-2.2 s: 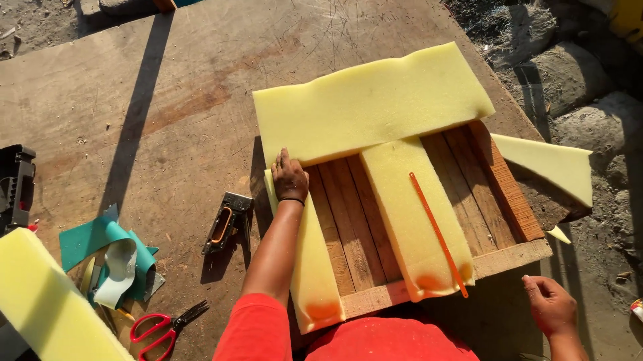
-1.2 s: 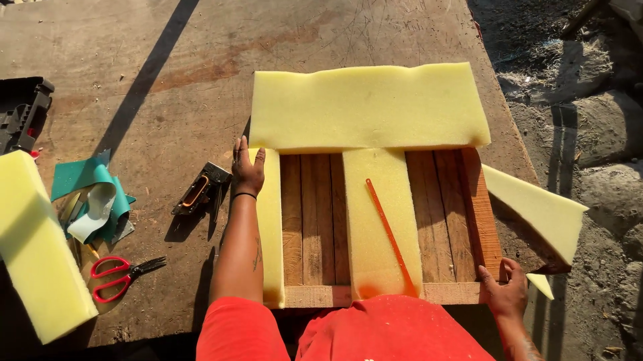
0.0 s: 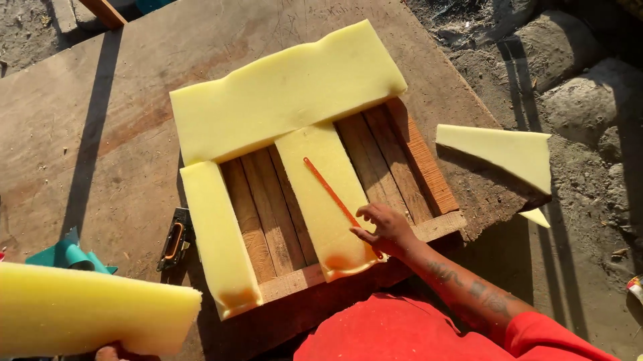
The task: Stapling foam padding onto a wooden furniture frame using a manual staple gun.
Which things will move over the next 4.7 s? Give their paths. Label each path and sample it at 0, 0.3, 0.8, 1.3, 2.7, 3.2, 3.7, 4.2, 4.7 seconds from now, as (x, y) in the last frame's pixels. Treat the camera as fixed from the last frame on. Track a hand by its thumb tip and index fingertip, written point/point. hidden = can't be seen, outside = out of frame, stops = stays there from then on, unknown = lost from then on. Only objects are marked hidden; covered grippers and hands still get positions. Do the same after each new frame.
long yellow foam strip: (95, 311) (265, 198) (412, 156) (526, 281) (457, 183) (450, 179) (448, 178) (442, 176) (441, 176)
orange hacksaw blade: (341, 205) (349, 205) (489, 194) (590, 200) (472, 182) (468, 182) (462, 188) (456, 194) (453, 236)
left hand: (159, 345)/(142, 333) (285, 286)/(261, 278) (433, 216)/(398, 199) (440, 255)/(458, 222) (428, 163)/(416, 175) (426, 155)/(402, 171) (461, 256)/(422, 249) (448, 247)/(426, 253) (442, 248)/(428, 259)
right hand: (355, 228)/(358, 214) (362, 222)/(359, 204) (469, 215)/(465, 216) (558, 264)/(589, 214) (481, 220)/(481, 203) (466, 205)/(463, 200) (456, 206)/(459, 211) (507, 213)/(493, 202) (487, 233)/(471, 232)

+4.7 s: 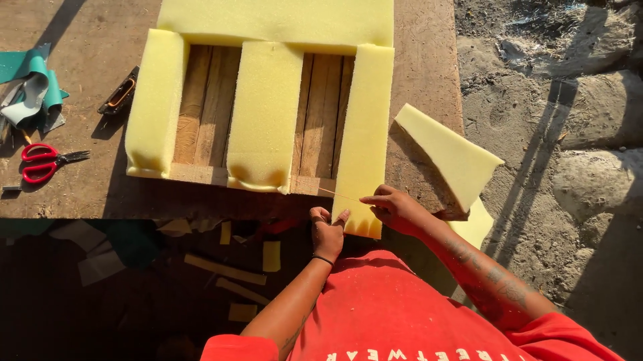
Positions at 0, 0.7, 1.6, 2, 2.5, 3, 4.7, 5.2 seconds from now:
orange hacksaw blade: (344, 197) (324, 200) (332, 202) (329, 203) (366, 210) (409, 216) hidden hidden
left hand: (342, 210)/(325, 214) (347, 213)/(343, 191) (343, 213)/(344, 184) stops
right hand: (373, 208)/(361, 201) (368, 210)/(363, 210) (372, 208)/(363, 206) (374, 211)/(365, 211) (399, 216)/(398, 217) (452, 233)/(443, 228) (352, 207)/(361, 169) (360, 206)/(361, 170)

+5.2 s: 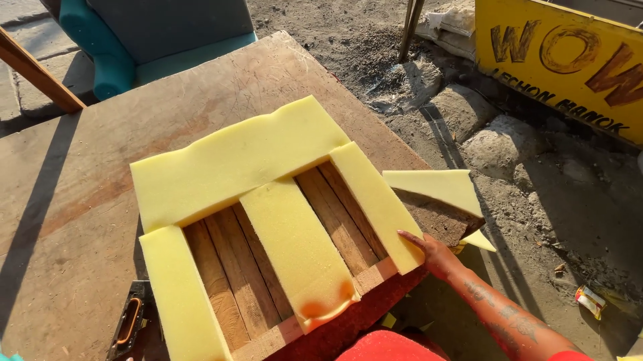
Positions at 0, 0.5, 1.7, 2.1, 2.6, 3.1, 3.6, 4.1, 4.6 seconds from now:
long yellow foam strip: (378, 207) (378, 204) (390, 198) (385, 198) (390, 195) (392, 192) (381, 195) (377, 198) (378, 205)
metal staple gun: (130, 319) (130, 319) hidden (408, 315) (415, 258) (409, 262) (423, 245) (403, 262) (318, 273)
right hand: (423, 260)/(402, 232) (424, 257)/(398, 232) (437, 256)/(402, 226) (430, 258)/(397, 230) (433, 260)/(400, 229) (439, 250)/(401, 224) (414, 213)/(387, 209) (416, 251)/(409, 229) (420, 249)/(414, 232)

